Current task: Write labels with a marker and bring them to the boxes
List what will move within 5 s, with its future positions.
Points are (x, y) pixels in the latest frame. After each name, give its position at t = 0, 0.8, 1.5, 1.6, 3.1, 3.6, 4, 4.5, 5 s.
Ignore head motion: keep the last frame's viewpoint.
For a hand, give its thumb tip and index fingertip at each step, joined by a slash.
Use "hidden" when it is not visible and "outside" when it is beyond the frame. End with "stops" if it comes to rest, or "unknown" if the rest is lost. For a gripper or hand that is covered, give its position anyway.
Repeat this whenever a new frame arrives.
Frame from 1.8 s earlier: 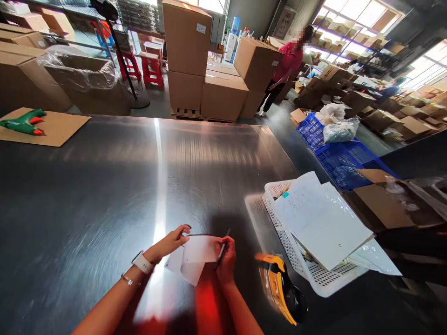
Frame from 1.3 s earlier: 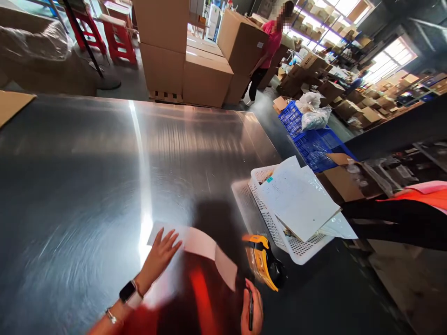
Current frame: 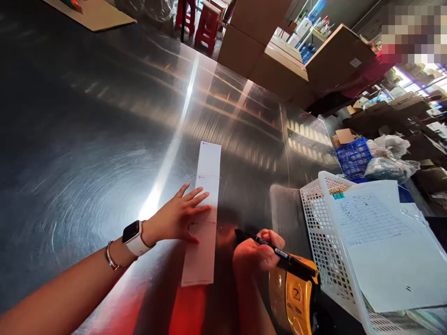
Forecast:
white label strip: (204, 212) (202, 213) (203, 211) (205, 212) (138, 205) (140, 205) stops
black marker: (269, 247) (245, 226) (238, 231) (237, 229) (217, 235) (220, 225) (218, 224) (221, 223) (222, 225)
black marker cap: (242, 234) (235, 203) (233, 211) (231, 210) (239, 238) stops
left hand: (196, 246)/(210, 209) (200, 199)/(202, 180) (211, 180)/(213, 154) (215, 180)/(223, 158) (184, 225)/(193, 213) (188, 227)/(192, 209) stops
right hand: (270, 247)/(263, 233) (239, 217)/(239, 216) (232, 215)/(231, 225) (231, 215)/(230, 224) (214, 216)/(205, 215) (206, 204)/(207, 219) (204, 205)/(205, 219) (208, 206)/(210, 220) (209, 208)/(211, 223)

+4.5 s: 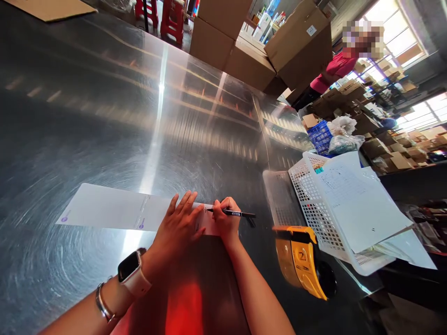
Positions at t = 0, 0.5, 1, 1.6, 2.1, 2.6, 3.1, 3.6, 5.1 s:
black marker: (233, 213) (233, 215) (242, 216) (237, 214) (239, 215) (238, 215) (238, 215) (239, 215) (245, 214)
right hand: (217, 200)/(221, 213) (218, 202)/(223, 215) (226, 200)/(230, 214) (221, 202)/(227, 214) (222, 200)/(228, 212) (220, 201)/(225, 213) (222, 203)/(229, 215) (223, 201)/(227, 214) (232, 202)/(237, 214)

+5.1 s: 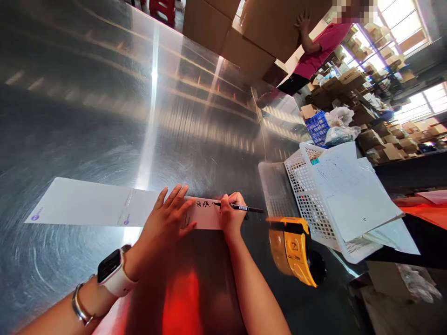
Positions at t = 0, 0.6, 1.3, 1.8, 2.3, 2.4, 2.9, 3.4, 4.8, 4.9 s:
black marker: (239, 207) (239, 206) (229, 227) (221, 222) (224, 221) (225, 221) (234, 226) (230, 220) (236, 220) (234, 221)
right hand: (225, 194)/(230, 207) (224, 195)/(230, 207) (218, 205)/(216, 216) (205, 206)/(210, 221) (209, 205)/(211, 219) (210, 204)/(212, 220) (217, 206)/(219, 221) (216, 205)/(219, 219) (221, 203)/(225, 218) (221, 204)/(226, 219)

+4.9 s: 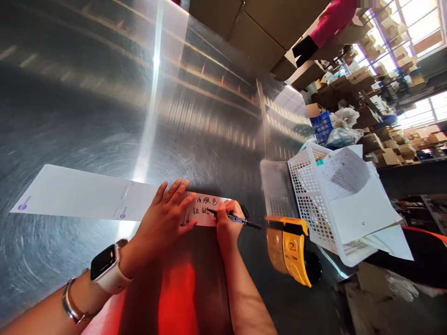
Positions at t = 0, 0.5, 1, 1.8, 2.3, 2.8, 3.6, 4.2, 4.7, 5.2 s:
white label strip: (129, 200) (128, 200) (128, 201) (128, 200) (128, 200) (127, 200) (128, 200) (143, 204) (153, 194) (152, 196)
black marker: (235, 219) (239, 222) (241, 219) (240, 219) (242, 221) (246, 223) (259, 230) (264, 238) (183, 215) (184, 181)
left hand: (192, 216)/(194, 196) (193, 216)/(194, 196) (192, 216)/(193, 196) (191, 217)/(193, 196) (191, 217)/(192, 196) (191, 217)/(193, 195) (191, 217)/(192, 188) (125, 184)/(120, 161) (142, 219)/(151, 202) (152, 220)/(163, 201)
right hand: (222, 201)/(226, 216) (226, 203)/(230, 218) (229, 201)/(233, 216) (229, 204)/(233, 219) (230, 204)/(234, 219) (235, 205)/(237, 220) (252, 207)/(254, 212) (259, 228)/(266, 209) (159, 198)/(157, 196) (157, 165)/(169, 178)

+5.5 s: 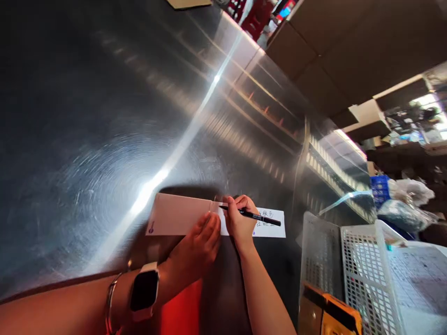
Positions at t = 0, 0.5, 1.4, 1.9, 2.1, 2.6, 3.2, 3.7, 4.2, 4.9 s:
black marker: (250, 215) (248, 213) (251, 214) (257, 220) (253, 215) (254, 215) (258, 217) (260, 216) (261, 216) (266, 226)
right hand: (228, 196)/(235, 213) (229, 197)/(236, 212) (231, 198)/(238, 214) (237, 198)/(242, 215) (234, 198)/(240, 214) (235, 198)/(241, 214) (238, 198)/(244, 214) (243, 198)/(248, 214) (244, 201)/(250, 215) (245, 202)/(249, 217)

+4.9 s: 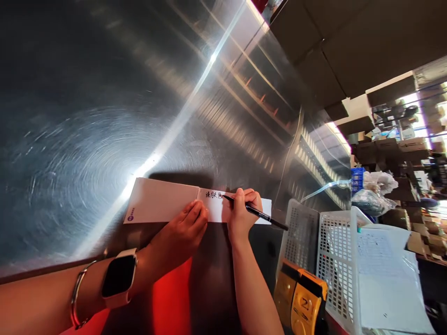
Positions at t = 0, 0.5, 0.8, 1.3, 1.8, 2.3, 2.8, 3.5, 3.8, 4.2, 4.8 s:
black marker: (255, 212) (234, 215) (234, 217) (236, 217) (237, 218) (243, 216) (244, 217) (244, 216) (246, 216) (246, 215) (251, 214)
left hand: (199, 226)/(208, 211) (202, 234)/(206, 219) (202, 234)/(205, 220) (201, 234)/(205, 219) (202, 232)/(206, 219) (201, 232)/(208, 216) stops
right hand: (236, 188)/(239, 204) (217, 196)/(222, 214) (217, 197)/(221, 216) (221, 196)/(225, 215) (224, 198)/(227, 216) (226, 196)/(230, 213) (227, 197)/(232, 215) (228, 196)/(233, 214) (233, 196)/(236, 212) (232, 197)/(236, 214) (237, 195)/(241, 212)

